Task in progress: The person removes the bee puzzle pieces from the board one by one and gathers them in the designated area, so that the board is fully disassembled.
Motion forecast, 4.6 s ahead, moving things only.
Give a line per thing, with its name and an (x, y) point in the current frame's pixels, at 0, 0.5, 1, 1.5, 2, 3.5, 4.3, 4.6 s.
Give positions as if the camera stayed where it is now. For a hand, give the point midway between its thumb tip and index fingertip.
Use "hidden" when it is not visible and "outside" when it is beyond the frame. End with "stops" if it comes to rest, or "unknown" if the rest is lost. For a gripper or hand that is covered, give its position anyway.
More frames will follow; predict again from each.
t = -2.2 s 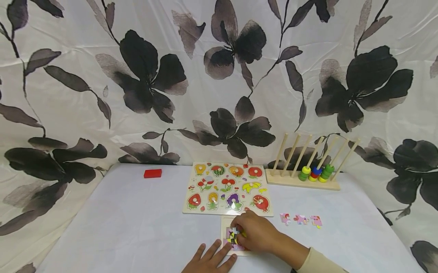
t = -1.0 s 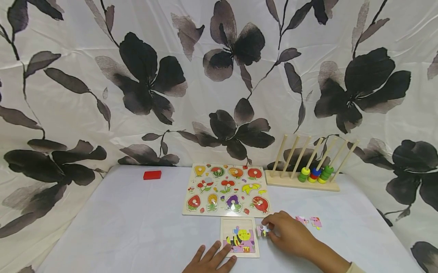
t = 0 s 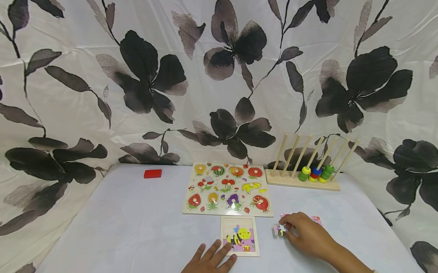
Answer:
pink puzzle piece with bee tail stripes: (279, 231) (287, 231) (290, 233) (290, 234) (290, 235) hidden (291, 234) (291, 234)
right hand: (276, 228) (283, 229) (286, 232) (286, 232) (286, 232) (241, 230) (232, 233) (231, 233)

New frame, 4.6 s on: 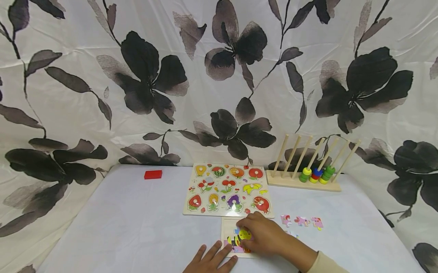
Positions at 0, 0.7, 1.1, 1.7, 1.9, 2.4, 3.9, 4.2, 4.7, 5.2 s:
puzzle piece with blue wing and striped bee body: (238, 236) (238, 235) (238, 234) (239, 234) (239, 234) (242, 231) (278, 230) (283, 231) (291, 231) (299, 232)
right hand: (232, 235) (232, 235) (231, 235) (233, 229) (233, 233) (234, 231) (273, 228) (278, 229) (287, 229) (294, 232)

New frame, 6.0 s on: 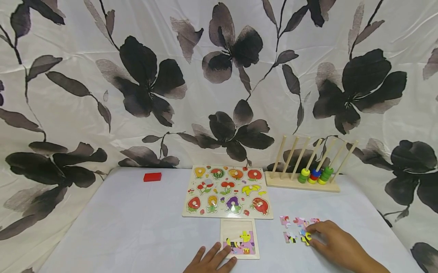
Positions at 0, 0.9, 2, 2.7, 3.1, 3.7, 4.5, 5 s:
right hand: (300, 238) (299, 241) (264, 232) (248, 234) (244, 236) stops

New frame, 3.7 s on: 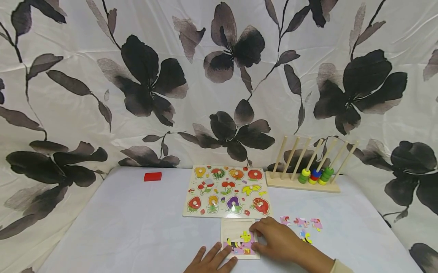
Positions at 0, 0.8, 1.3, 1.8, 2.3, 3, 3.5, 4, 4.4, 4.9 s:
yellow and pink bee face puzzle piece: (248, 237) (247, 237) (247, 236) (250, 236) (259, 237) (273, 234) (286, 232) (296, 232) (302, 232) (310, 232)
right hand: (244, 238) (243, 238) (242, 238) (246, 235) (254, 237) (268, 235) (281, 233) (289, 232) (295, 233) (303, 233)

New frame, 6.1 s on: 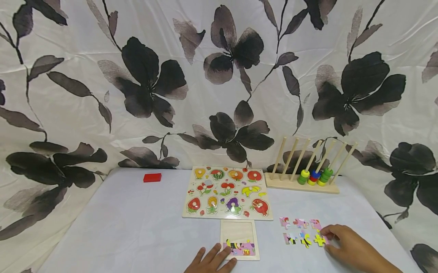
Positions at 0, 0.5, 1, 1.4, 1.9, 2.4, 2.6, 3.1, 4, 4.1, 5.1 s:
right hand: (313, 241) (312, 240) (306, 234) (290, 233) (273, 234) (255, 237) (247, 240) (232, 244) (223, 244) stops

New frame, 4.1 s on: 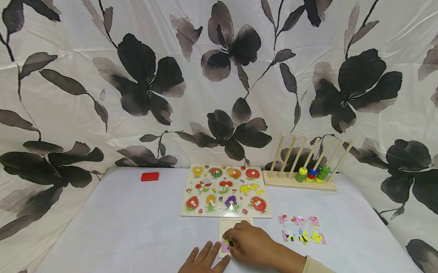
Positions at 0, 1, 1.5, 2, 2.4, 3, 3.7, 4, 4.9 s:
pink corner puzzle piece with black and yellow patch: (227, 245) (226, 245) (227, 245) (227, 244) (235, 241) (254, 240) (271, 242) (276, 244) (291, 250)
right hand: (221, 243) (222, 243) (222, 244) (221, 244) (231, 239) (249, 239) (265, 241) (269, 243) (284, 250)

